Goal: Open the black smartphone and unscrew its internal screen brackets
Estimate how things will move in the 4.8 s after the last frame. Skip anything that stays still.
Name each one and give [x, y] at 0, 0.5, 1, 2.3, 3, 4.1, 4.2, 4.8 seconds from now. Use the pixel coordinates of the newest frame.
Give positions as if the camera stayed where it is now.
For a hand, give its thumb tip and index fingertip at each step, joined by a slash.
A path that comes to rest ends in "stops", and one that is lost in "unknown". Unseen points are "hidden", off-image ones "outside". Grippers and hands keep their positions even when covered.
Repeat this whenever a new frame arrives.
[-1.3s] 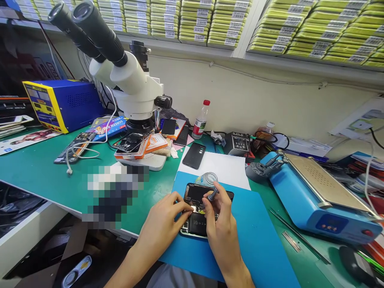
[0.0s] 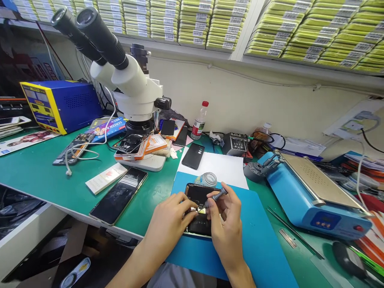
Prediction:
gray precision screwdriver: [217, 197] [217, 198] [214, 199] [219, 200] [211, 213] [271, 246] [276, 250] [293, 245]
small yellow bracket: [202, 210] [202, 210] [202, 210] hidden hidden [249, 247] stops
left hand: [193, 211]/[196, 210] [193, 212]/[198, 215] [191, 207]/[194, 215] [194, 214]/[199, 215] [192, 209]/[194, 215] [194, 217]/[193, 219] [202, 223]/[202, 223] [246, 240]/[245, 245]
right hand: [210, 201]/[219, 183] [215, 201]/[222, 184] [217, 205]/[218, 184] [214, 208]/[222, 189] [207, 212]/[203, 214] [256, 244]/[254, 252] [259, 243]/[256, 252] [285, 240]/[271, 221]

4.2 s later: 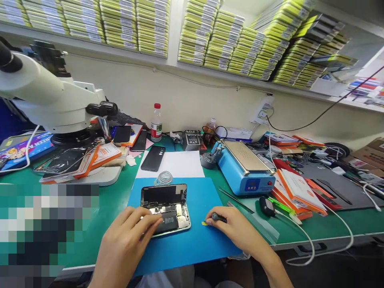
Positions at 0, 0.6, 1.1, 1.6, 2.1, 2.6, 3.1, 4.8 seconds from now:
gray precision screwdriver: [219, 217] [231, 208] [232, 209] [224, 199] [231, 206] stops
silver metal bracket plate: [179, 210] [179, 210] [179, 210] [179, 210] [179, 210] [180, 209] hidden [217, 216]
left hand: [157, 218]/[159, 219] [203, 219]/[202, 223] [200, 213]/[204, 221] [167, 213]/[170, 213] [174, 219]/[178, 213] [172, 217]/[178, 211] [174, 217]/[182, 210] [129, 199]/[129, 205]
right hand: [209, 217]/[208, 225] [228, 207]/[220, 196] [229, 206]/[221, 195] [228, 202]/[222, 193] [190, 205]/[185, 209] [187, 206]/[183, 214] [187, 208]/[183, 205] [231, 202]/[229, 202]

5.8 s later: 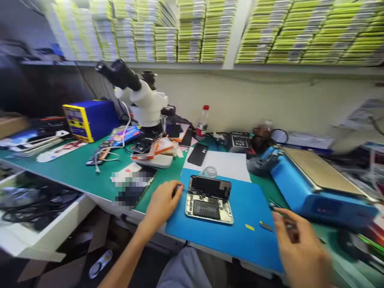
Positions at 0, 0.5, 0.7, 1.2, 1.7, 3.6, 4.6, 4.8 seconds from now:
left hand: [183, 187]/[185, 189] [191, 200]/[190, 194] stops
right hand: [278, 217]/[277, 213] [210, 201]/[207, 205] [210, 201]/[207, 205] [212, 200]/[208, 201] [214, 202]/[208, 203] [234, 197]/[235, 198] [238, 208]/[237, 207] [233, 202]/[230, 199]

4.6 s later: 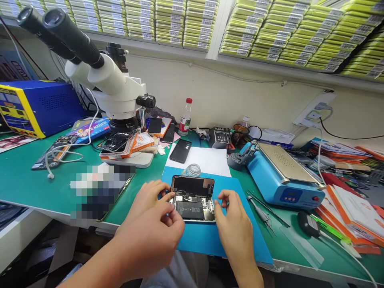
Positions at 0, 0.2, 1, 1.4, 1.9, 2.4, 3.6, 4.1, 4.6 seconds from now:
black phone screen panel: [193, 186] [193, 186] [192, 186] [193, 185] [193, 185] [194, 185] hidden [139, 199] [139, 199]
left hand: [174, 209]/[173, 210] [171, 208]/[169, 207] [173, 191]/[170, 195] stops
right hand: [219, 202]/[219, 201] [214, 196]/[212, 194] [210, 196]/[206, 192] [207, 198]/[200, 195] [208, 197]/[198, 193] [234, 191]/[234, 187] [144, 163]/[142, 161] unknown

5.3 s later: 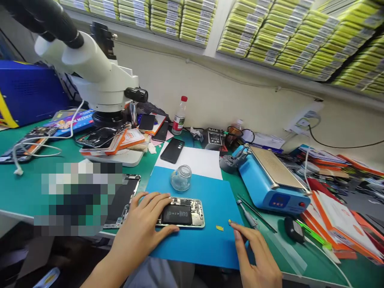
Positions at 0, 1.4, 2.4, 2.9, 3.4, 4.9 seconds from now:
black phone screen panel: [123, 201] [115, 210] [179, 183] [182, 185] stops
left hand: [174, 223]/[173, 201] [103, 228]/[103, 253] [164, 183]/[164, 183] [163, 184]/[165, 184] [163, 184]/[167, 185] [163, 184]/[166, 187]

